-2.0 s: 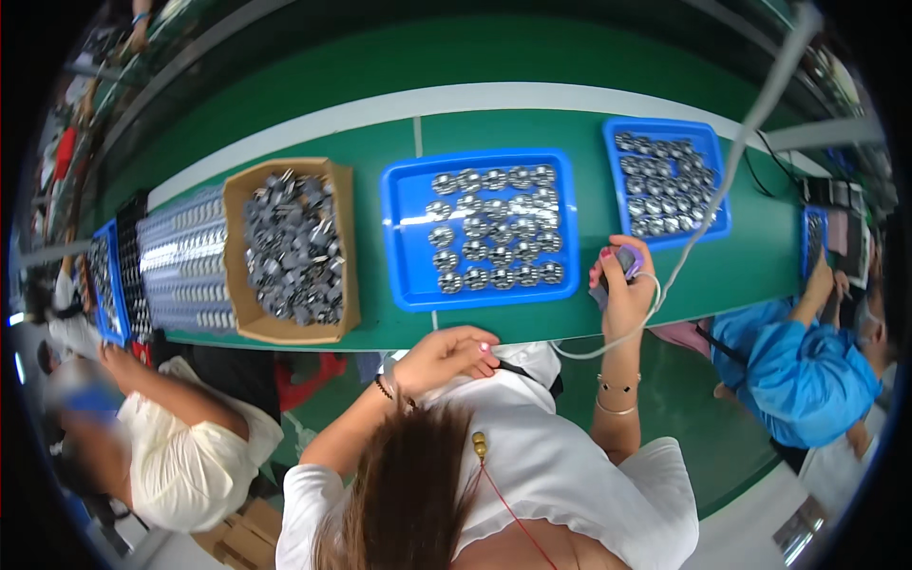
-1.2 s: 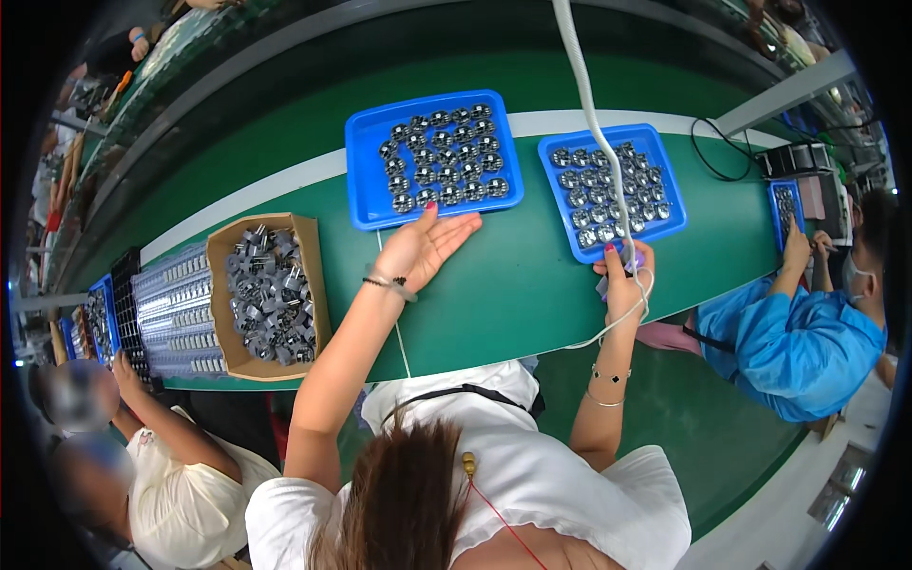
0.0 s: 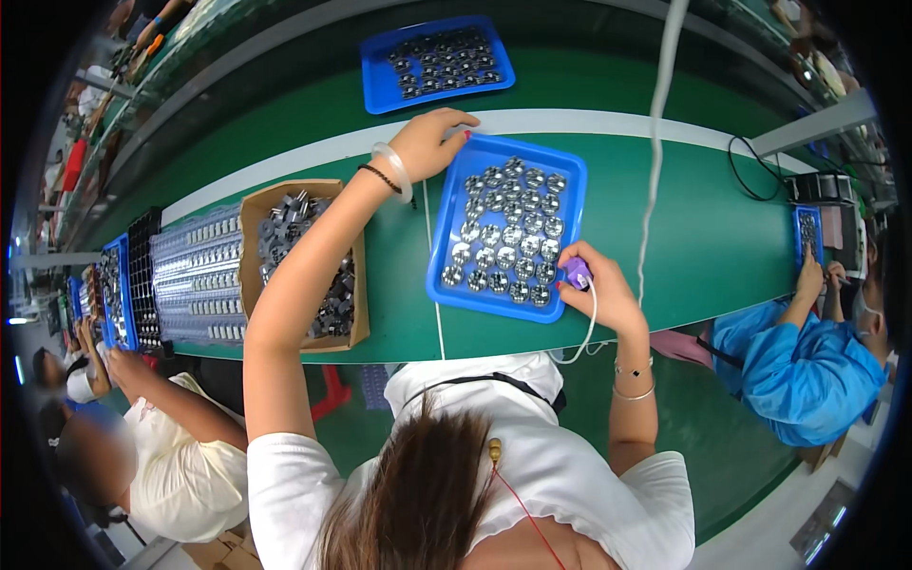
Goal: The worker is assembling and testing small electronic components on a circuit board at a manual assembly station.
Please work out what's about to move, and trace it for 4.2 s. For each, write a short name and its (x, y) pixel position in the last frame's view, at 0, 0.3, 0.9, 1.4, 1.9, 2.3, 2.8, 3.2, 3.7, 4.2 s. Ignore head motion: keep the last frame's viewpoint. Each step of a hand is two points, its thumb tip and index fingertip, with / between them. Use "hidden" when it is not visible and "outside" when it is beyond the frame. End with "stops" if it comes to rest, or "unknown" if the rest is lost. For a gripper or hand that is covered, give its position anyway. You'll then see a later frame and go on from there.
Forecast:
blue plastic tray of components: (507, 228) (495, 231) (491, 253) (484, 259) stops
purple corded tester with green lights: (576, 272) (583, 240) (599, 239) (597, 246) (487, 234) (478, 235) (499, 234) (475, 258) (498, 241) (479, 276)
round plug circuit module: hidden hidden (434, 216) (433, 228) (446, 237) (443, 235) (431, 227) (423, 221) stops
round plug circuit module: hidden hidden hidden (431, 250) hidden hidden hidden (437, 244) (418, 235) (412, 241)
left hand: (464, 136)/(472, 125) (449, 159)/(460, 143) (414, 283)/(442, 209) (422, 240)/(423, 234) (434, 254)/(437, 244) (432, 251)/(430, 241) (430, 250)/(426, 241) (439, 271)/(435, 261) (422, 262)/(420, 257) (423, 295)/(423, 283)
right hand: (566, 284)/(569, 263) (571, 256)/(570, 234) (575, 241)/(582, 214) (576, 248)/(582, 220) (472, 257)/(480, 212) (467, 262)/(476, 215) (488, 262)/(501, 212) (460, 283)/(462, 240) (487, 267)/(504, 221) (463, 300)/(469, 259)

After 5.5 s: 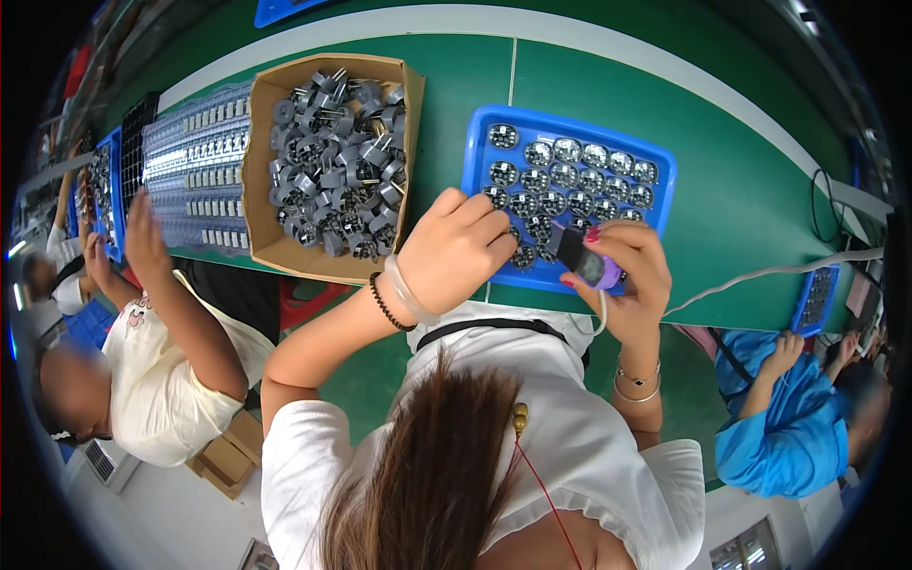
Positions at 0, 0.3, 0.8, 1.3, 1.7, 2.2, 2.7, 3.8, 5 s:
purple corded tester with green lights: (584, 256) (562, 266) (608, 251) (608, 255) (606, 255) (604, 258) (603, 256) (602, 267) (617, 273)
round plug circuit module: (510, 235) (528, 239) (495, 230) (494, 223) stops
round plug circuit module: (522, 255) (522, 255) (522, 255) (522, 255) (522, 255) (522, 255) (522, 255) (525, 255) (492, 247)
left hand: (496, 257)/(498, 249) (509, 261)/(517, 250) (485, 251)/(489, 243) (490, 236)/(495, 226) (489, 186)/(505, 169) (493, 179)/(493, 175) (492, 171)/(486, 169) (507, 280)/(507, 273) (481, 268)/(483, 257)
right hand: (558, 279)/(589, 238) (533, 286)/(557, 249) (582, 274)/(624, 234) (582, 278)/(623, 237) (583, 277)/(623, 238) (580, 281)/(619, 240) (580, 278)/(617, 240) (580, 289)/(614, 249) (597, 295)/(636, 257)

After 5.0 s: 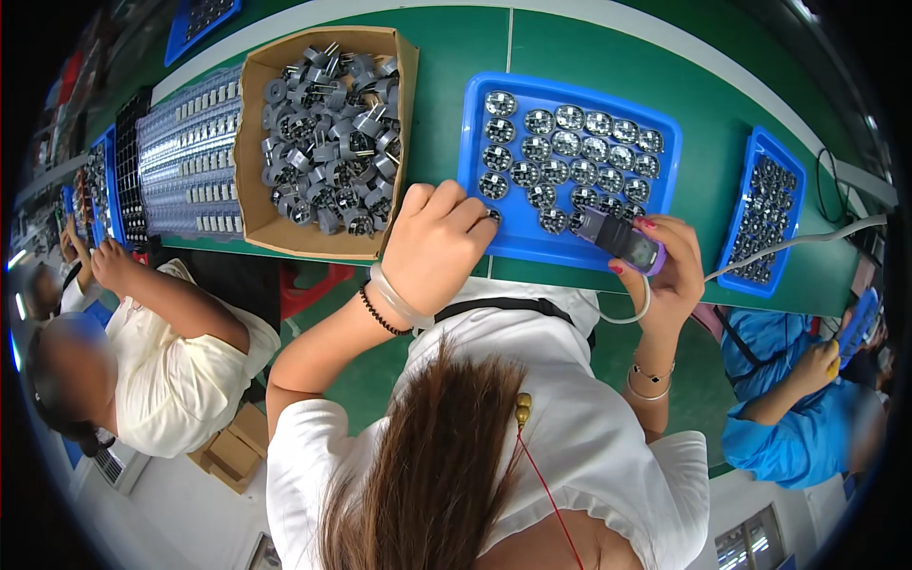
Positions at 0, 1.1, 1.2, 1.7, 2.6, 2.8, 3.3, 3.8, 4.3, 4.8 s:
purple corded tester with green lights: (621, 241) (619, 246) (620, 245) (604, 238) (594, 246) (594, 245) (608, 238) (612, 234) (590, 231) (639, 219)
round plug circuit module: (553, 221) (519, 226) (519, 224) hidden hidden hidden hidden hidden hidden hidden
round plug circuit module: (542, 195) (542, 195) (542, 195) (548, 203) (554, 218) (555, 217) (533, 205) (515, 226) stops
left hand: (481, 240)/(483, 229) (507, 254)/(518, 239) (506, 253)/(516, 238) (531, 226)/(538, 217) (532, 246)/(550, 231) (536, 248)/(554, 229) (512, 229)/(526, 216) (515, 204)/(521, 192) (531, 227)/(545, 214) (515, 195)/(520, 189)
right hand: (602, 265)/(641, 223) (588, 274)/(625, 234) (591, 272)/(629, 232) (580, 261)/(613, 223) (566, 266)/(604, 226) (564, 264)/(601, 224) (582, 261)/(626, 221) (587, 257)/(628, 217) (564, 249)/(598, 215) (614, 238)/(660, 208)

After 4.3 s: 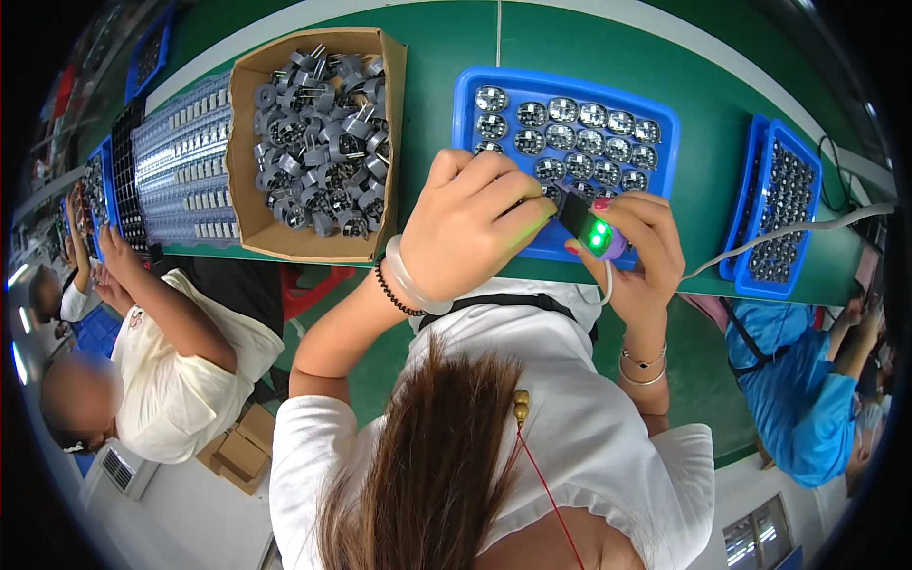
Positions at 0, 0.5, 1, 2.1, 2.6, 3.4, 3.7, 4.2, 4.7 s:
purple corded tester with green lights: (589, 227) (639, 212) (628, 218) (597, 204) (643, 194) (611, 184) (655, 178) (638, 173) (632, 175)
left hand: (529, 224)/(543, 210) (511, 192)/(516, 185) (509, 187)/(507, 186) (542, 196)/(556, 183) (521, 158)/(527, 150) (552, 171)/(563, 159) (519, 122)/(524, 116) (558, 131)/(566, 119) (579, 167)/(595, 148)
right hand: (563, 245)/(597, 210) (614, 233)/(660, 201) (605, 240)/(651, 202) (572, 222)/(605, 182) (622, 212)/(674, 180) (588, 203)/(627, 166) (630, 197)/(681, 167) (614, 192)/(654, 160) (608, 192)/(648, 158)

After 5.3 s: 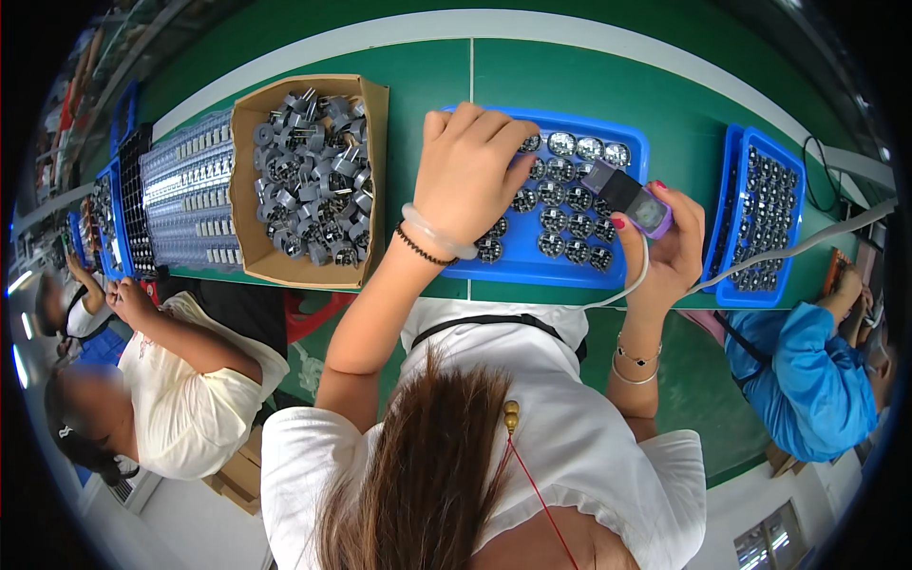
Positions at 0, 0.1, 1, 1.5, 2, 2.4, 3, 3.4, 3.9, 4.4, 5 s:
purple corded tester with green lights: (627, 199) (622, 201) (632, 209) (592, 232) (583, 235) (654, 221) (620, 264) (589, 280) (618, 263) (612, 262) (624, 251)
left hand: (525, 162)/(528, 152) (526, 179)/(530, 167) (526, 179)/(532, 173) (513, 224)/(517, 214) (530, 235)/(538, 223) (520, 204)/(524, 196) (540, 271)/(547, 257) (545, 278)/(550, 266) (520, 236)/(524, 228) (543, 245)/(552, 234) (529, 267)/(531, 259)
right hand: (611, 216)/(651, 186) (604, 220)/(643, 187) (607, 226)/(654, 193) (575, 252)/(605, 216) (566, 257)/(595, 221) (643, 238)/(689, 215) (600, 282)/(637, 249) (567, 299)/(597, 268) (600, 286)/(640, 250) (593, 283)/(627, 249) (603, 274)/(642, 235)

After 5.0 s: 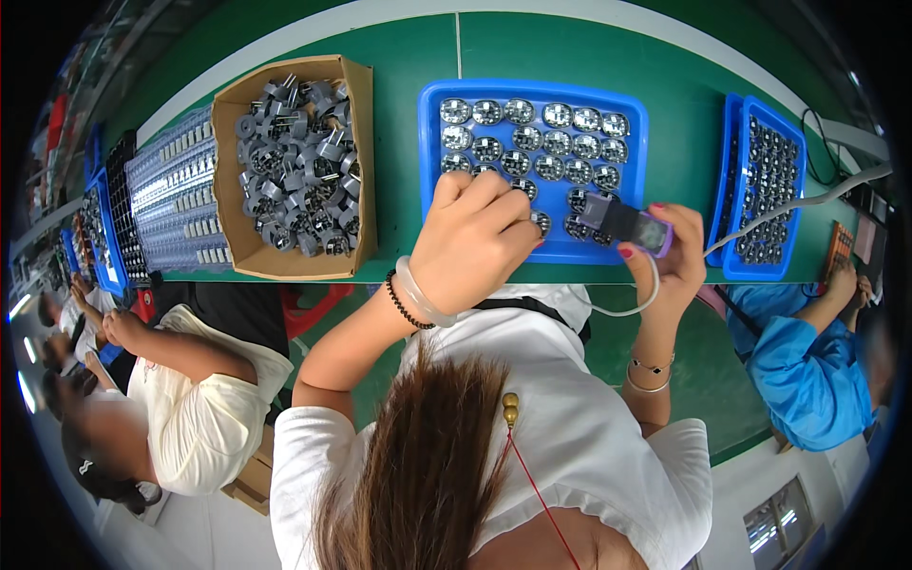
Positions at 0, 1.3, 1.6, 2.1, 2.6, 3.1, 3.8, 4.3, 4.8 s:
purple corded tester with green lights: (627, 224) (645, 215) (637, 216) (625, 204) (626, 215) (636, 202) (628, 186) (650, 170) (638, 169)
left hand: (529, 245)/(531, 236) (550, 242)/(557, 232) (539, 253)/(545, 237) (546, 175)/(553, 165) (556, 217)/(560, 208) (557, 173)/(563, 152) (553, 174)/(564, 162) (574, 139)/(578, 127) (577, 157)/(588, 146)
right hand: (606, 249)/(645, 208) (619, 237)/(664, 200) (615, 235)/(661, 198) (602, 224)/(638, 186) (609, 234)/(650, 198) (616, 221)/(659, 188) (611, 205)/(650, 172) (630, 186)/(670, 156) (623, 189)/(661, 155)

